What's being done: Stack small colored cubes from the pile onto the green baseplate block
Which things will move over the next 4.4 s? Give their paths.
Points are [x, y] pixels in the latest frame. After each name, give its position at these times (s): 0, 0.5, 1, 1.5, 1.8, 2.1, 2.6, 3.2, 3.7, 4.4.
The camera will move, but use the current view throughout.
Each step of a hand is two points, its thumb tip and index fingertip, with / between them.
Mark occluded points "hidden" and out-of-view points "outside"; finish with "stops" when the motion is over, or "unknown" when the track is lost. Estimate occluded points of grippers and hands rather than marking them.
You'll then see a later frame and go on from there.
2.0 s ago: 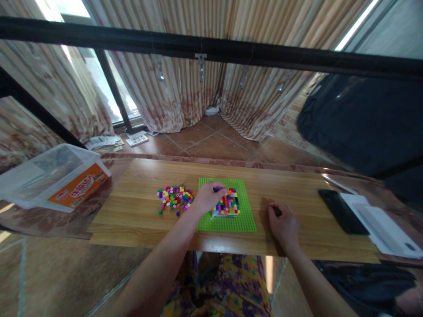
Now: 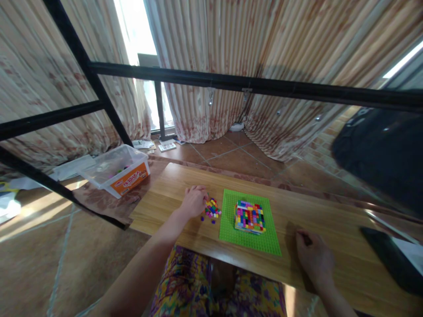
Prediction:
small green cube: hidden hidden hidden hidden hidden [201, 199] [189, 200] [186, 206] [183, 211] [183, 211]
left hand: [203, 202]/[208, 202] [206, 205]/[209, 205] [207, 204]/[209, 205] [207, 200]/[210, 202] [209, 201]/[207, 202] [207, 201]/[206, 203] [194, 204]/[195, 206] [198, 210]/[195, 204] [209, 210]/[211, 205] [211, 212]/[213, 210]

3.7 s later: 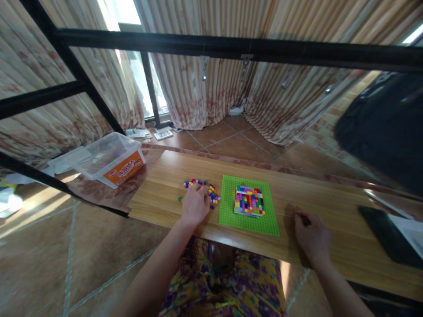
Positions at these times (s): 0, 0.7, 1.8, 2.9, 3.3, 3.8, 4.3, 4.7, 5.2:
left hand: [207, 197]/[209, 191] [210, 198]/[211, 196] [211, 198]/[212, 195] [220, 192]/[215, 192] [220, 193]/[217, 198] [222, 197]/[219, 201] [218, 194]/[217, 196] [215, 192]/[215, 193] [218, 186]/[219, 191]

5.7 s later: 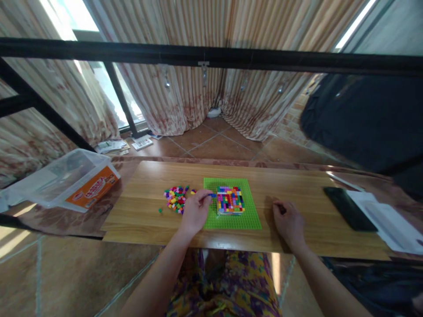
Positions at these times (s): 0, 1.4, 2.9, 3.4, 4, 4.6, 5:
dark green cube: [213, 195] [221, 189] [219, 190] [219, 190] [219, 190] hidden hidden
left hand: [210, 198]/[214, 195] [220, 190]/[222, 184] [187, 206]/[189, 201] [199, 206]/[204, 205] [205, 198]/[207, 200] [214, 195]/[215, 194] [214, 194]/[217, 191]

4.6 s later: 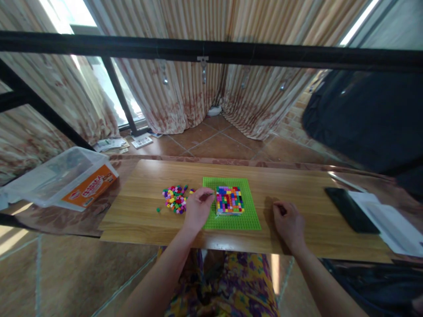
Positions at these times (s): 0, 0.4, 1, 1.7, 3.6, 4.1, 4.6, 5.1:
small yellow cube: hidden hidden hidden hidden hidden hidden [171, 195] [216, 197]
left hand: [213, 196]/[215, 194] [213, 194]/[216, 191] [218, 194]/[217, 191] [215, 191]/[216, 189] [163, 219]/[163, 209] [172, 209]/[173, 200] [172, 204]/[176, 201] [213, 200]/[217, 200]

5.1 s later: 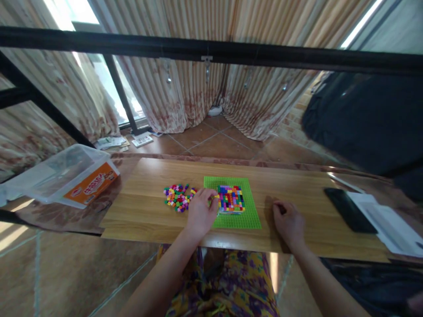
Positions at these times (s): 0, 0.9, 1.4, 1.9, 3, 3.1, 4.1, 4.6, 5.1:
small yellow cube: [217, 196] [231, 192] stops
left hand: [214, 199]/[218, 199] [230, 198]/[233, 196] [228, 202]/[233, 195] [184, 207]/[186, 198] [192, 201]/[197, 202] [194, 200]/[199, 198] [225, 194]/[231, 183] [221, 196]/[227, 185] [224, 201]/[230, 188]

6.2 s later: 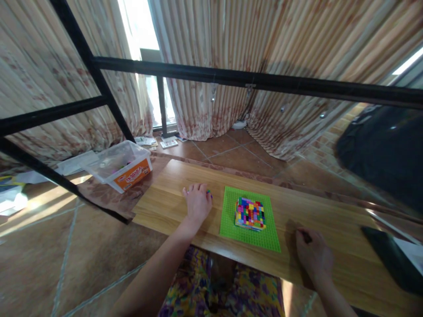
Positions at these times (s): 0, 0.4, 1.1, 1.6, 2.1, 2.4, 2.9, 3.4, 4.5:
small purple cube: hidden hidden [233, 201] [240, 203] [243, 205] stops
left hand: [208, 194]/[208, 188] [208, 190]/[208, 192] [235, 203]/[234, 201] [239, 205]/[243, 205] [242, 205]/[246, 205] [242, 205]/[245, 206] [242, 204]/[245, 208] [240, 201]/[242, 204] [209, 191]/[210, 190]

